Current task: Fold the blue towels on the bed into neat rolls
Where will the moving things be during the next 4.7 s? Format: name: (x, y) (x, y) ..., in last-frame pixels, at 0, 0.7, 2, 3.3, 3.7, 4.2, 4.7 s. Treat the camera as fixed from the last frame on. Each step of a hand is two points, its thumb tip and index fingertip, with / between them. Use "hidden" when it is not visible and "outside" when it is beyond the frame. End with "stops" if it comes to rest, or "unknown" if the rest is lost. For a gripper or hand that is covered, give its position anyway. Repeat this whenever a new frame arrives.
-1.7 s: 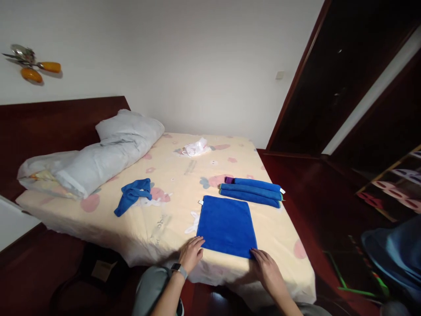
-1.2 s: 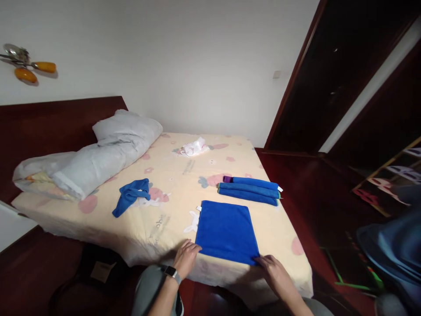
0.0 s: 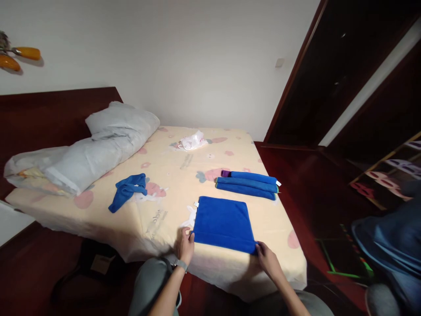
left hand: (191, 234)/(191, 230) (224, 258)/(227, 240) (219, 244)/(221, 228) (206, 230)/(212, 220) (211, 234)/(215, 224) (221, 254)/(225, 236) (217, 249)/(221, 231)
right hand: (257, 243)/(253, 243) (230, 257)/(226, 240) (229, 247)/(223, 233) (237, 239)/(231, 224) (227, 236)/(219, 222) (203, 216)/(197, 207) (223, 229)/(215, 217)

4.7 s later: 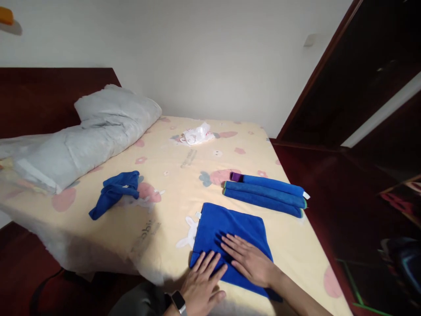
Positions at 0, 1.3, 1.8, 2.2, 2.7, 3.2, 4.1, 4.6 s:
royal blue towel: (234, 246) (232, 244) (232, 241) (232, 234) (232, 242) stops
left hand: (225, 294)/(231, 266) (204, 272)/(211, 254) (199, 257)/(206, 244) (202, 243)/(198, 229) (197, 246)/(199, 236) (208, 258)/(217, 245) (198, 259)/(210, 245) unknown
right hand: (234, 259)/(222, 241) (279, 296)/(258, 273) (270, 283)/(261, 265) (270, 257)/(267, 250) (275, 269)/(271, 261) (266, 271)/(258, 254) (262, 277)/(256, 255) (273, 277)/(265, 261)

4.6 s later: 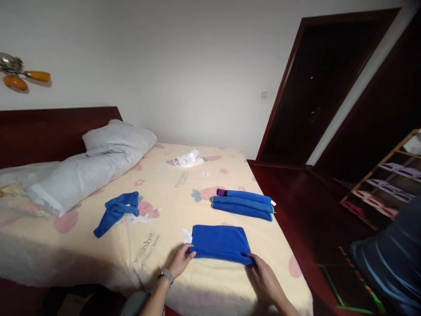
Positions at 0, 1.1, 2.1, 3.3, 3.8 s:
right hand: (252, 266)/(247, 255) (243, 263)/(238, 249) (251, 261)/(247, 253) (237, 248)/(231, 232) (245, 244)/(239, 233)

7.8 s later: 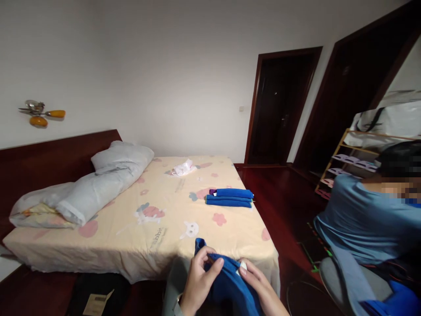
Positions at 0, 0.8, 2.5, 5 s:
lighter blue towel: (225, 281) (222, 277) (215, 226) (204, 225)
left hand: (221, 258)/(218, 261) (216, 257)/(213, 250) (148, 205)/(148, 201) unknown

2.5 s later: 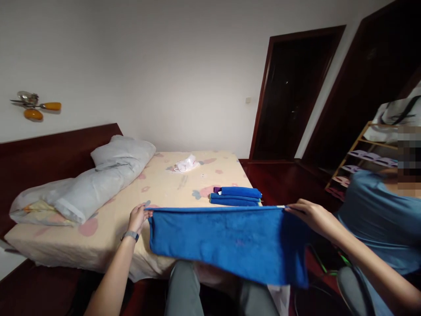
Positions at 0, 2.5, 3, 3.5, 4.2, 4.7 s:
lighter blue towel: (225, 241) (210, 234) (190, 238) (186, 239) (183, 213) (221, 228)
right hand: (287, 210)/(286, 211) (232, 201)/(235, 203) (178, 210)/(178, 211) unknown

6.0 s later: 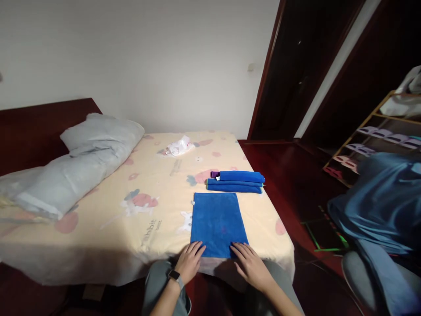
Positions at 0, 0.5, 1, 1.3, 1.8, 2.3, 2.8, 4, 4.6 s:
left hand: (198, 260)/(208, 247) (197, 257)/(206, 249) (195, 244)/(197, 243) (194, 239)/(193, 238) (192, 239)/(193, 236) (194, 240)/(195, 237) (218, 264)/(220, 243) (193, 247)/(199, 243) (192, 240)/(191, 233)
right hand: (238, 261)/(230, 247) (246, 257)/(233, 248) (249, 247)/(244, 244) (249, 241)/(246, 242) (246, 243)/(245, 241) (248, 244)/(246, 238) (224, 263)/(218, 244) (252, 252)/(242, 242) (251, 243)/(248, 239)

